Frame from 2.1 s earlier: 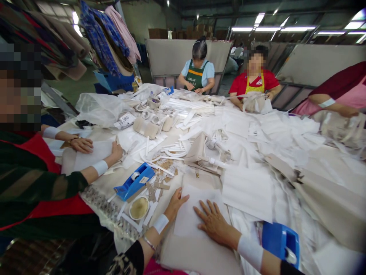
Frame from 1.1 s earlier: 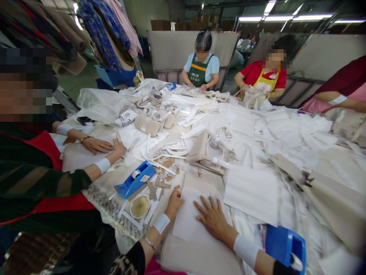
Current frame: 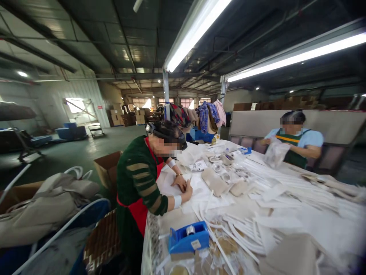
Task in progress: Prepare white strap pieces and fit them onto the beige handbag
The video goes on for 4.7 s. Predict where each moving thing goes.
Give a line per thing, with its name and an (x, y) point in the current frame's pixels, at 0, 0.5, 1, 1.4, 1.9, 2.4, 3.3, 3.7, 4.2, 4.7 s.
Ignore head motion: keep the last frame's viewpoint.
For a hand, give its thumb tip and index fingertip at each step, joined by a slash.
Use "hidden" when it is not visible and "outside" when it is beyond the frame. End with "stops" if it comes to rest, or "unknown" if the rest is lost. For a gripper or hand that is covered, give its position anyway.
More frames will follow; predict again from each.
left hand: (244, 273)/(238, 260) outside outside outside outside outside outside outside outside outside

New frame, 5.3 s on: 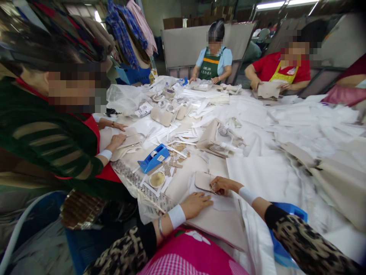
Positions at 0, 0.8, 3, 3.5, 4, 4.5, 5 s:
beige handbag: (213, 210) (212, 208) (200, 185) (198, 191) (197, 205) (193, 220) (190, 213)
right hand: (214, 191)/(215, 192) (214, 195)/(212, 196) (197, 177)/(196, 180) (193, 188)/(196, 194) (222, 203)/(219, 198) (192, 208)/(189, 207) (194, 201)/(191, 202)

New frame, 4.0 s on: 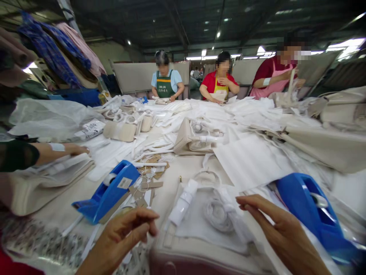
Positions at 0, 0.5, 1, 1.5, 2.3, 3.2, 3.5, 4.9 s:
beige handbag: (206, 237) outside (198, 266) (206, 249) (210, 243) (213, 253) (220, 262) (215, 252)
right hand: (242, 209)/(233, 202) (200, 251)/(192, 251) (197, 232)/(192, 238) (203, 260)/(193, 232) (209, 257)/(196, 243) (219, 264)/(207, 244) (271, 255)/(273, 224) unknown

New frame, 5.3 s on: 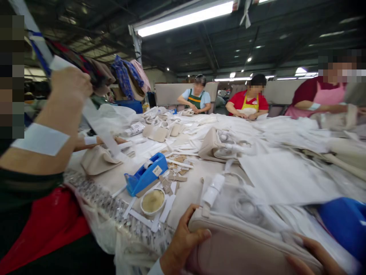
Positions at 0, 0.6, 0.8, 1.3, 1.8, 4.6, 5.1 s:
beige handbag: (243, 241) (237, 237) (240, 239) (236, 237) (234, 231) (227, 180) (230, 190)
left hand: (210, 235)/(204, 215) (210, 209)/(202, 206) (213, 210)/(207, 211) (208, 210)/(203, 206) (207, 210)/(202, 206) unknown

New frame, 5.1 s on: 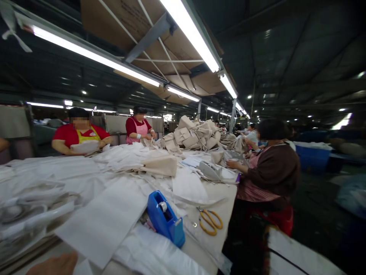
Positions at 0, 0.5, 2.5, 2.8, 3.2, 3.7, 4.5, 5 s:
square white foam sheet: (106, 218) (106, 218) (106, 218) (106, 218) (106, 218) (106, 218) (97, 225) (111, 202)

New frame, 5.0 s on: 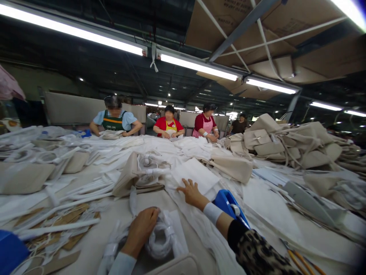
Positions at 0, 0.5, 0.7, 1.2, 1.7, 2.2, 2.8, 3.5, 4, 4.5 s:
beige handbag: (160, 260) outside outside (157, 273) (156, 268) outside outside stops
long white wrapping strip: hidden hidden hidden (218, 245) (217, 243) (216, 248) (199, 246) (188, 262) (177, 274) (171, 272)
left hand: (157, 209)/(158, 220) (157, 210)/(157, 221) (156, 211)/(157, 221) (156, 210)/(158, 220) (156, 210)/(157, 220) (155, 208)/(158, 207) (165, 228)/(174, 202) (143, 212)/(149, 203) (141, 210)/(147, 201) (143, 208)/(149, 201)
right hand: (188, 198)/(178, 190) (187, 188)/(180, 180) (192, 190)/(187, 186) (206, 212)/(203, 212) (206, 211)/(204, 211) (205, 226)/(206, 226) (175, 211)/(179, 211) unknown

